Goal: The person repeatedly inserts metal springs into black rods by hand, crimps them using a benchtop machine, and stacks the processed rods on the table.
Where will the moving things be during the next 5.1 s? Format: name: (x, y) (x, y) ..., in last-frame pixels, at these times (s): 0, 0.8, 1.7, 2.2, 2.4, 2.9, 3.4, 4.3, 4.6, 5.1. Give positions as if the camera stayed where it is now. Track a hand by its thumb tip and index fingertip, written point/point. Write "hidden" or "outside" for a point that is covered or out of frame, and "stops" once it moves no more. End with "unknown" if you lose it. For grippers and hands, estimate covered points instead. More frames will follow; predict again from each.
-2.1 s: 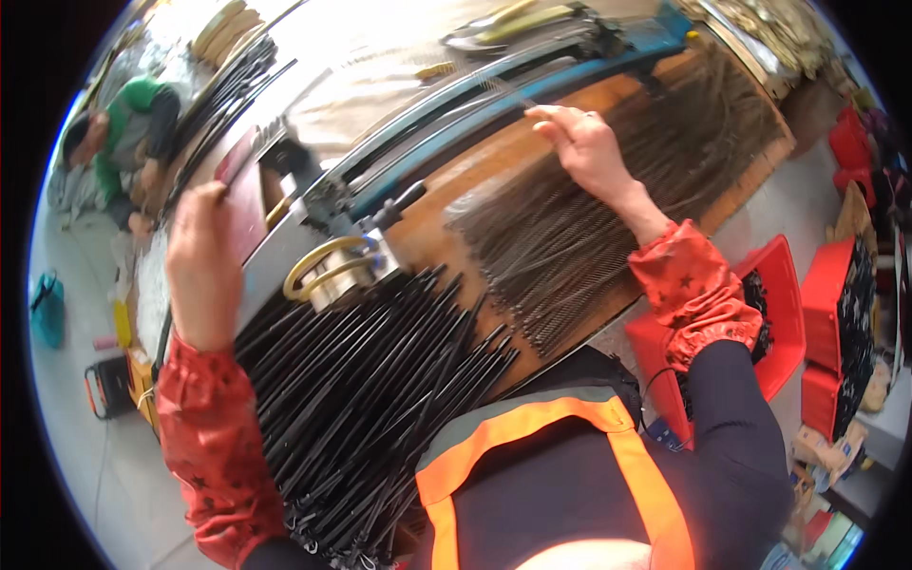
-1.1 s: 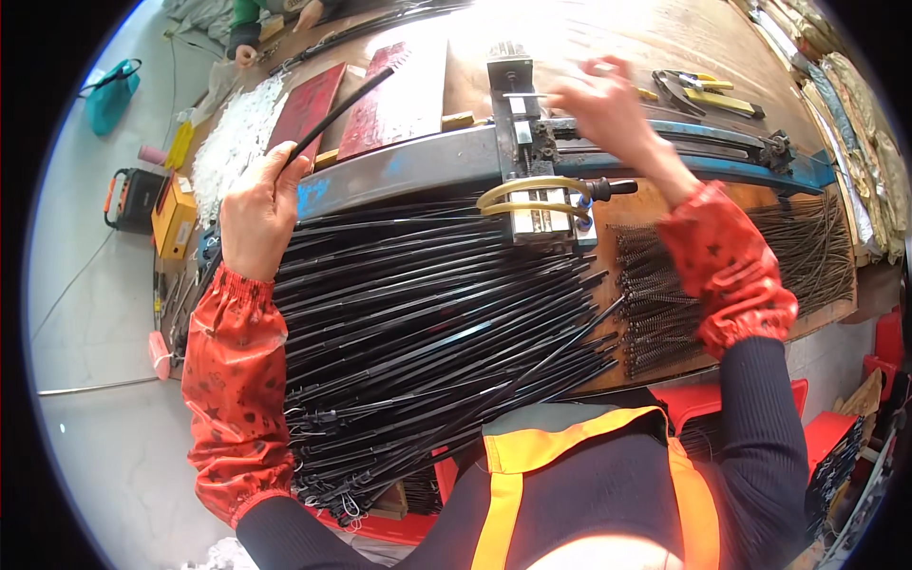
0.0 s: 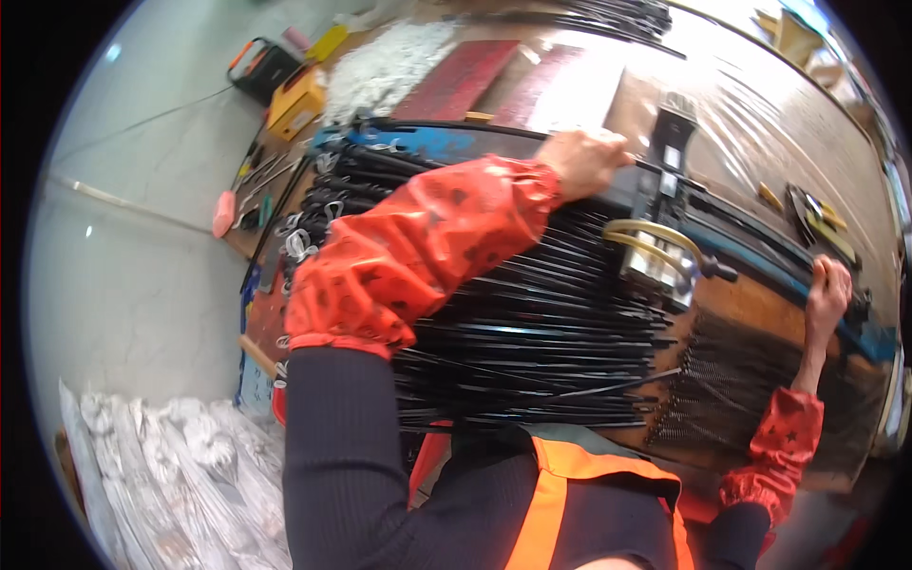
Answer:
black rod: (534, 135) (551, 148) hidden hidden hidden hidden hidden hidden hidden hidden
black rod: (506, 403) hidden (507, 390) (536, 376) (562, 343) (705, 251) (724, 267) (683, 220) (666, 182) (618, 153)
long metal spring: hidden hidden (760, 370) (783, 374) (792, 399) (838, 391) (836, 407) (820, 382) (812, 369) (796, 313)
left hand: (627, 162)/(621, 152) (603, 156)/(603, 156) (607, 386)/(600, 385) (625, 386)/(631, 375) (635, 374)/(654, 358) (743, 298)/(777, 296) (754, 311)/(788, 314) (726, 273)/(752, 272) (708, 227)/(737, 229) (659, 178)/(692, 178)
right hand: (820, 263)/(822, 260) (713, 276)/(712, 264) (695, 351)/(697, 352) (715, 355)/(711, 360) (722, 359)/(719, 360) (802, 342)/(827, 327) (843, 377)/(851, 380) (807, 337)/(828, 323) (795, 345)/(815, 320) (781, 300)/(794, 281)

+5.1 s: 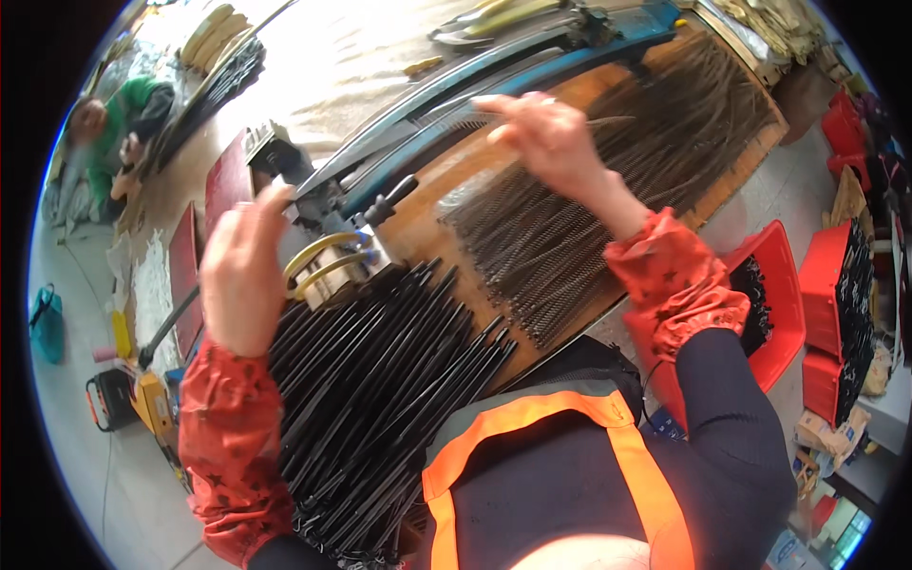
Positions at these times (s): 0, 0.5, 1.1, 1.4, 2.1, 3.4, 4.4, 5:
black rod: (264, 225) (136, 309) (170, 356) (193, 337) (228, 286) (243, 249) hidden hidden
black rod: hidden hidden hidden hidden hidden hidden (388, 435) (380, 385)
long metal spring: (520, 117) (309, 81) (286, 122) (400, 94) (439, 90) hidden hidden hidden
left hand: (271, 225)/(283, 193) (143, 295)/(134, 283) (180, 335)/(173, 329) (216, 306)/(209, 296) (284, 211)/(281, 222) (271, 210)/(266, 214) (417, 401)/(412, 383) (406, 375)/(403, 343)
right hand: (492, 129)/(482, 101) (261, 191)/(256, 184) (286, 196)/(289, 191) (481, 49)/(475, 51) (514, 46)/(520, 42) (413, 186)/(407, 172) (483, 262)/(485, 249) (483, 263)/(481, 258)

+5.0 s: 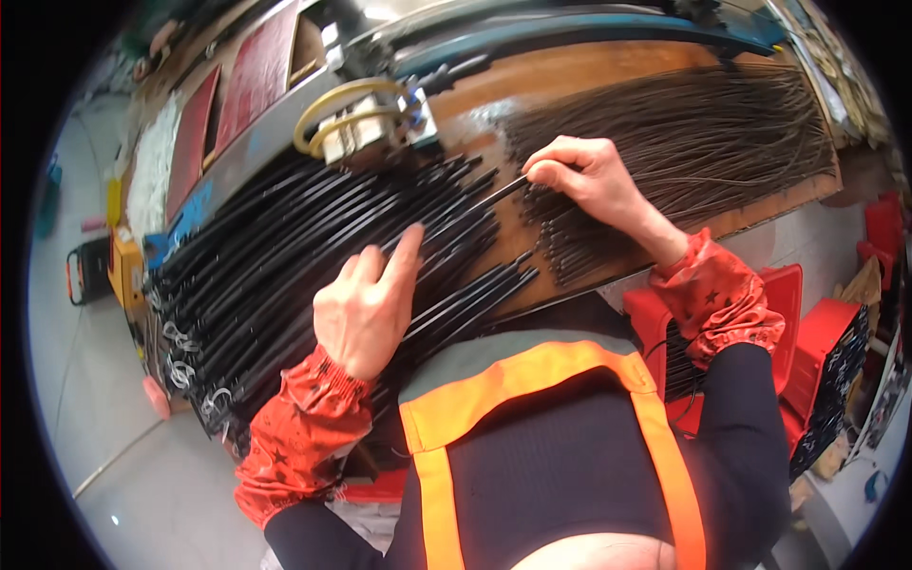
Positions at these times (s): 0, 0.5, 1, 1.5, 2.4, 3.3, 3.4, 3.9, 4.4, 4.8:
black rod: (378, 271) (395, 159) (510, 43) (448, 44) (502, 76) (366, 80) (342, 95) (174, 74) (125, 214) (145, 203)
long metal spring: (656, 150) (710, 120) (746, 103) (711, 93) (714, 113) (714, 84) (701, 82) outside outside outside
left hand: (410, 267)/(419, 227) (419, 172)/(438, 149) (552, 65)/(565, 49) (500, 58)/(520, 38) (553, 102)/(577, 82) (442, 80)/(465, 52) (424, 86)/(443, 58) (208, 52)/(203, 39) (135, 200)/(126, 189) (156, 190)/(148, 177)
right hand: (529, 171)/(527, 167) (569, 127)/(573, 77) (729, 67)/(744, 56) (710, 66)/(712, 66) (767, 56)/(785, 53) (623, 63)/(626, 53) (608, 64)/(610, 46) (612, 51)/(611, 35) (330, 30)/(320, 22) (320, 55)/(314, 49)

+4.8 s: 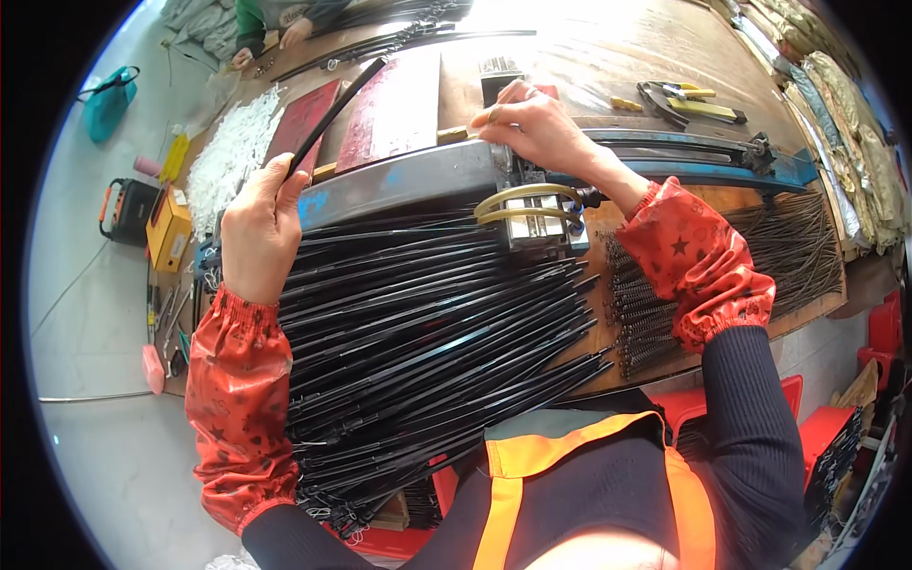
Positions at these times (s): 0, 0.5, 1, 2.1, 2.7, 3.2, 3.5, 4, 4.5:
black rod: (275, 181) (284, 189) (294, 190) (383, 161) (409, 161) (404, 124) (378, 120) hidden hidden
black rod: hidden hidden hidden hidden hidden hidden hidden (438, 289) (477, 309)
long metal spring: (520, 50) (526, 58) (603, 119) (627, 131) hidden hidden hidden hidden hidden
left hand: (294, 176)/(288, 157) (304, 179)/(297, 161) (317, 183)/(325, 163) (477, 147)/(473, 140) (456, 146)/(456, 137) (431, 123)/(435, 117) (386, 126)/(397, 111) (480, 298)/(482, 291) (522, 306)/(546, 277)
right hand: (486, 131)/(478, 120) (479, 132)/(477, 123) (660, 127)/(655, 118) (712, 142)/(710, 128) (611, 205)/(607, 185) (657, 265)/(669, 255) (659, 295)/(663, 285) (666, 284)/(660, 277) (654, 281)/(649, 270)

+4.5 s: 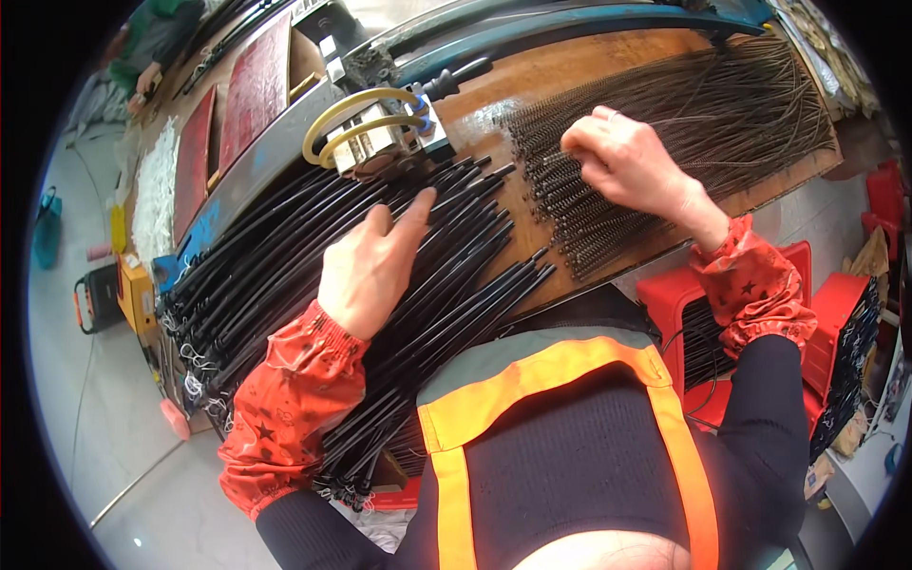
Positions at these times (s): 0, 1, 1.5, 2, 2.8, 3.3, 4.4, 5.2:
black rod: (363, 256) (432, 198) (525, 30) (597, 32) (608, 54) (584, 55) (423, 49) (138, 236)
long metal spring: (656, 128) (696, 150) (729, 110) (763, 95) (751, 100) (752, 111) (714, 99) outside
left hand: (417, 234)/(431, 193) (476, 207)/(487, 183) (512, 71)/(564, 35) (585, 69)/(607, 47) (586, 85)/(600, 71) (571, 90)/(590, 72) (434, 78)/(470, 49) (153, 221)/(146, 203)
right hand: (581, 155)/(569, 144) (588, 179)/(563, 148) (636, 98)/(638, 50) (762, 65)/(769, 61) (739, 69)/(743, 63) (769, 80)/(771, 77) (574, 78)/(578, 23) (303, 65)/(299, 59)

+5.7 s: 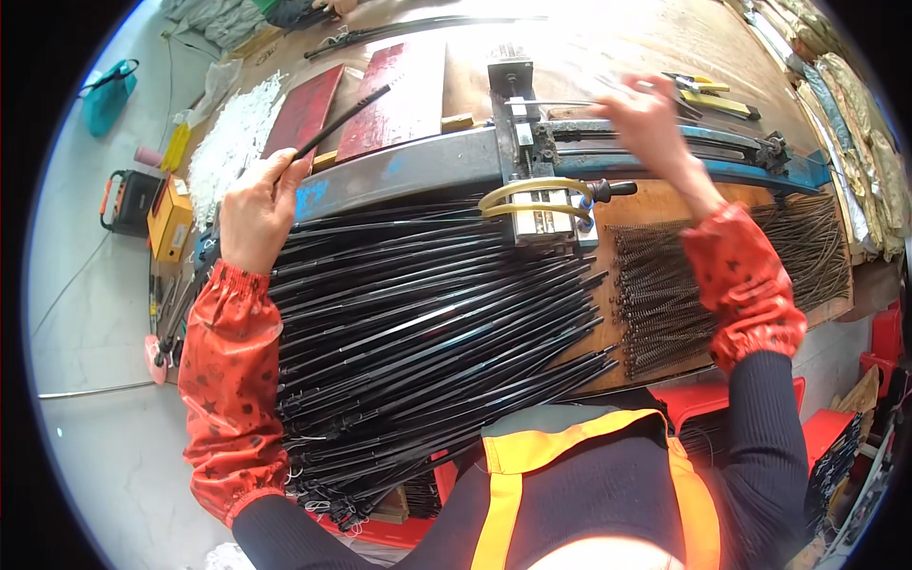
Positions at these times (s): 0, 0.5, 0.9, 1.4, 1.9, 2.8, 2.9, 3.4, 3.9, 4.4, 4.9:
black rod: (271, 177) (371, 150) (371, 157) (401, 148) (420, 140) (395, 107) (395, 107) (395, 107) (395, 107) hidden hidden
black rod: hidden hidden hidden hidden hidden (425, 299) (420, 301) (430, 281) (480, 273) (559, 220) (597, 145)
long metal spring: (570, 101) (643, 125) (640, 121) hidden hidden hidden hidden hidden hidden hidden hidden
long metal spring: hidden hidden hidden hidden hidden (715, 268) (711, 265) (704, 259) (732, 264) (753, 236) (748, 205)
left hand: (299, 163)/(293, 150) (479, 129)/(459, 129) (481, 133)/(469, 132) (471, 130)/(461, 130) (457, 127)/(450, 123) (454, 283)/(451, 272) (444, 287)/(445, 275) (465, 283)/(480, 264) (505, 273)/(526, 249) (572, 229)/(596, 207) (630, 172)/(653, 156)
right hand: (604, 106)/(599, 105) (720, 134)/(723, 132) (713, 130)/(717, 126) (651, 185)/(649, 168) (606, 191)/(607, 174) (630, 282)/(627, 277) (617, 282)/(614, 271) (602, 247)/(588, 238) (641, 255)/(624, 242) (686, 215)/(702, 179) (729, 190)/(736, 181)

